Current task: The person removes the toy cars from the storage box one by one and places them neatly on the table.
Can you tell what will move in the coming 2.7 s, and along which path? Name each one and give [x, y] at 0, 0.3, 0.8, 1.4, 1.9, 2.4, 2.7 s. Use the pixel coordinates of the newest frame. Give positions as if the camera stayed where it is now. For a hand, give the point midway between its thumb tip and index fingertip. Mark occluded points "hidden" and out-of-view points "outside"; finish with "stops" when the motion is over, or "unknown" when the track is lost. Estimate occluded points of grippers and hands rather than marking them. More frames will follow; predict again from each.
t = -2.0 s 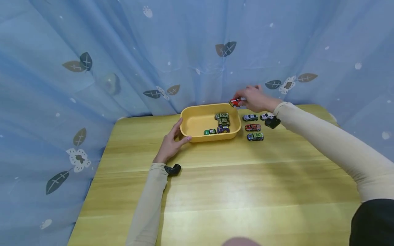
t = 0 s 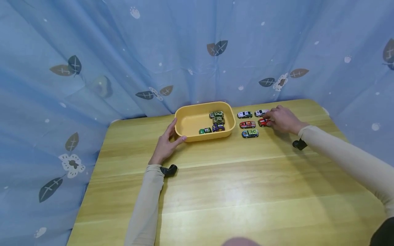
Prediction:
right hand: [264, 121] [261, 117] [222, 110] [202, 129] [202, 132] [204, 132] [202, 128]

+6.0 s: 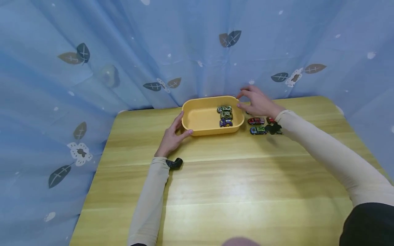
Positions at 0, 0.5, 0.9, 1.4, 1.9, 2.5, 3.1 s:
green camouflage toy car: [224, 109] [224, 109] [224, 108] [225, 108] [224, 109] [224, 99] [260, 92]
right hand: [236, 102] [225, 105] [223, 108] [225, 108] [227, 110] [225, 99] [263, 91]

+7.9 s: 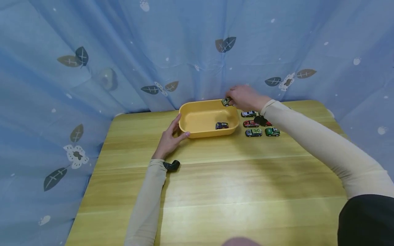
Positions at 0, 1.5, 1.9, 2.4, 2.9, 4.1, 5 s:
olive military toy car: [227, 102] [290, 119] [288, 119] [287, 119] hidden [289, 119] [289, 119]
blue and purple toy car: [222, 126] [222, 126] [222, 126] [222, 126] [222, 126] [221, 125] [223, 112]
right hand: [226, 101] [289, 118] [287, 118] [285, 117] [247, 107] [220, 125] [220, 114]

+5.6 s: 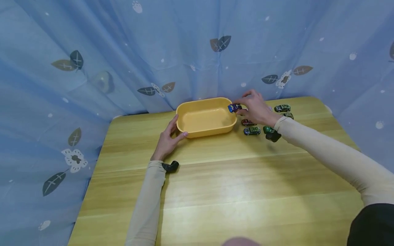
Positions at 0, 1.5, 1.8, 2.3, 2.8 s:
blue and purple toy car: [235, 108] [295, 127] [294, 127] stops
right hand: [233, 109] [294, 128] stops

